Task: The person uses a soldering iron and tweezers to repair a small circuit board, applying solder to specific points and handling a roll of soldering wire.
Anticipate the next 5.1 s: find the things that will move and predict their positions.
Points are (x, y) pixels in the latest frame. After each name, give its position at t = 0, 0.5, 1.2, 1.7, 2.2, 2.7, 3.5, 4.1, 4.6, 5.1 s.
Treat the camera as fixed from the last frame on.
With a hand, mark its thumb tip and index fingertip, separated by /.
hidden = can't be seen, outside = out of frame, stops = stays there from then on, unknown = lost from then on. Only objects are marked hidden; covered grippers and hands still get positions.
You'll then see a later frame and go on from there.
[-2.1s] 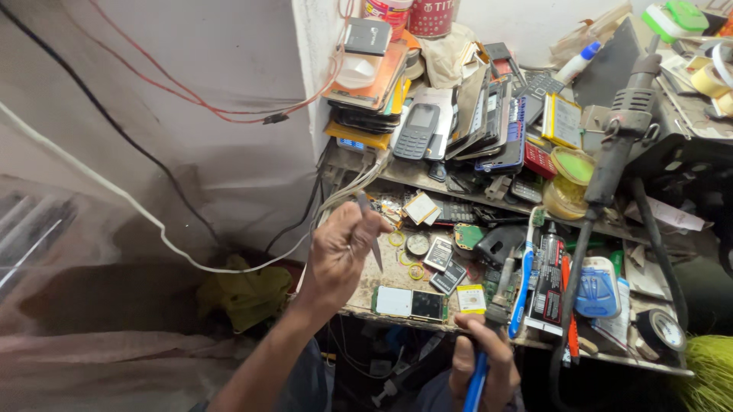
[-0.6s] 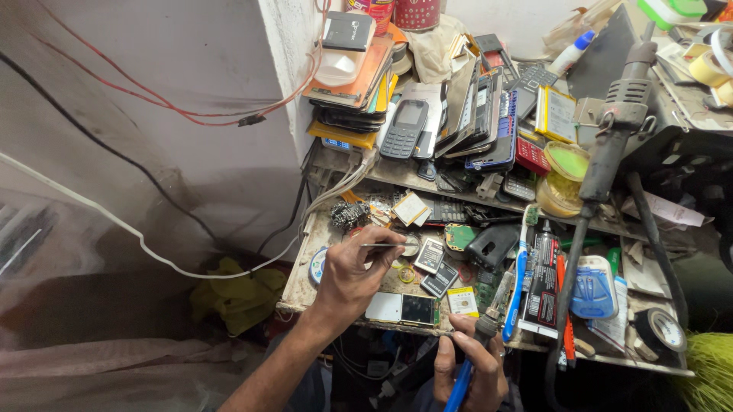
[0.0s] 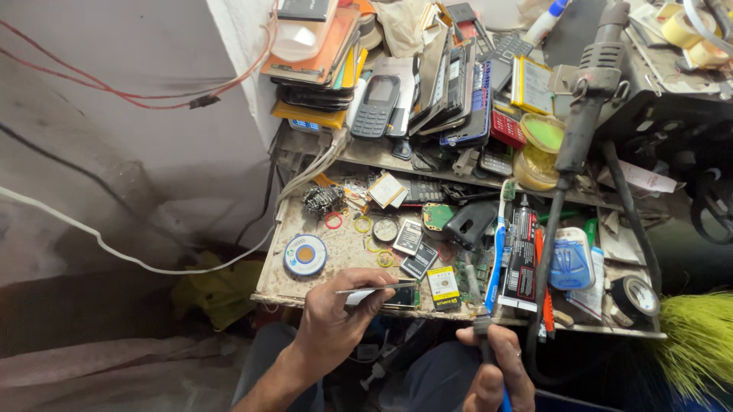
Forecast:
blue-handled soldering iron: (486, 341) (471, 352) (468, 355) (400, 315) (365, 301) (396, 308) (472, 345) stops
metal tweezers: (376, 288) (389, 296) (388, 297) (263, 288) (232, 297) (256, 295) (383, 286) stops
left hand: (389, 293)/(380, 277) (400, 301)/(395, 287) (400, 304)/(395, 289) (289, 287)/(271, 276) (249, 297)/(233, 286) (278, 295)/(263, 284) (395, 292)/(388, 278) stops
right hand: (488, 364)/(503, 324) (463, 360)/(476, 342) (468, 360)/(473, 346) (389, 311)/(396, 292) (349, 291)/(352, 270) (385, 302)/(392, 283) (477, 349)/(478, 332) (471, 346)/(473, 330) stops

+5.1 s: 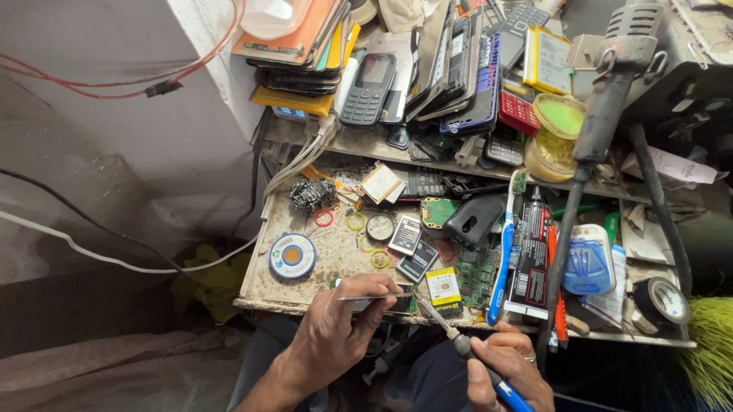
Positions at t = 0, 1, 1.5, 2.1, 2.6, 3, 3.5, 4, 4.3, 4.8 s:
blue-handled soldering iron: (472, 354) (473, 355) (472, 355) (470, 354) (471, 354) (476, 354) (488, 356) (476, 354) (471, 354) (469, 354)
right hand: (473, 360)/(477, 341) (473, 362)/(477, 343) (471, 361)/(476, 342) (469, 360)/(475, 342) (470, 360)/(475, 343) (477, 364)/(481, 341) (498, 363)/(493, 347) (478, 358)/(480, 337) (471, 362)/(475, 340) (465, 360)/(470, 341)

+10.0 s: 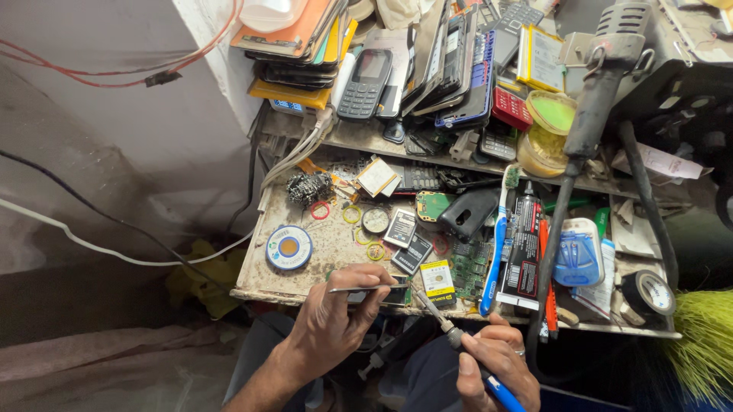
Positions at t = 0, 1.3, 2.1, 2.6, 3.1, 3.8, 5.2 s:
blue-handled soldering iron: (464, 348) (461, 347) (466, 348) (464, 349) (462, 348) (462, 347) (478, 341)
right hand: (462, 352)/(467, 335) (456, 352)/(464, 336) (467, 356)/(469, 338) (464, 356)/(466, 340) (461, 355)/(464, 337) (458, 354)/(464, 337) (472, 347)/(479, 322)

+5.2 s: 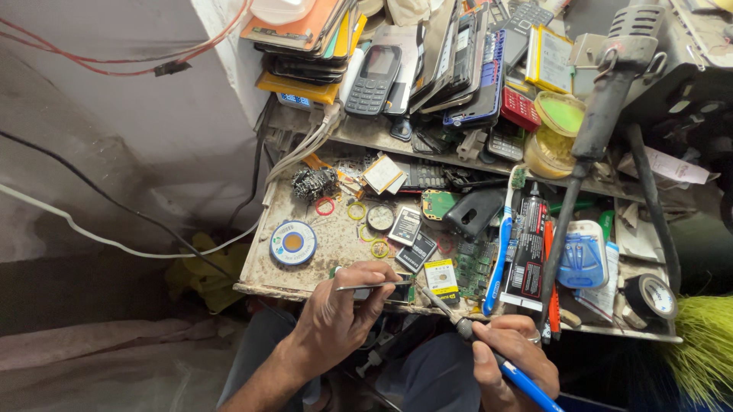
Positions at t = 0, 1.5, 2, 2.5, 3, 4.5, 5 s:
right hand: (476, 346)/(483, 322) (464, 353)/(472, 330) stops

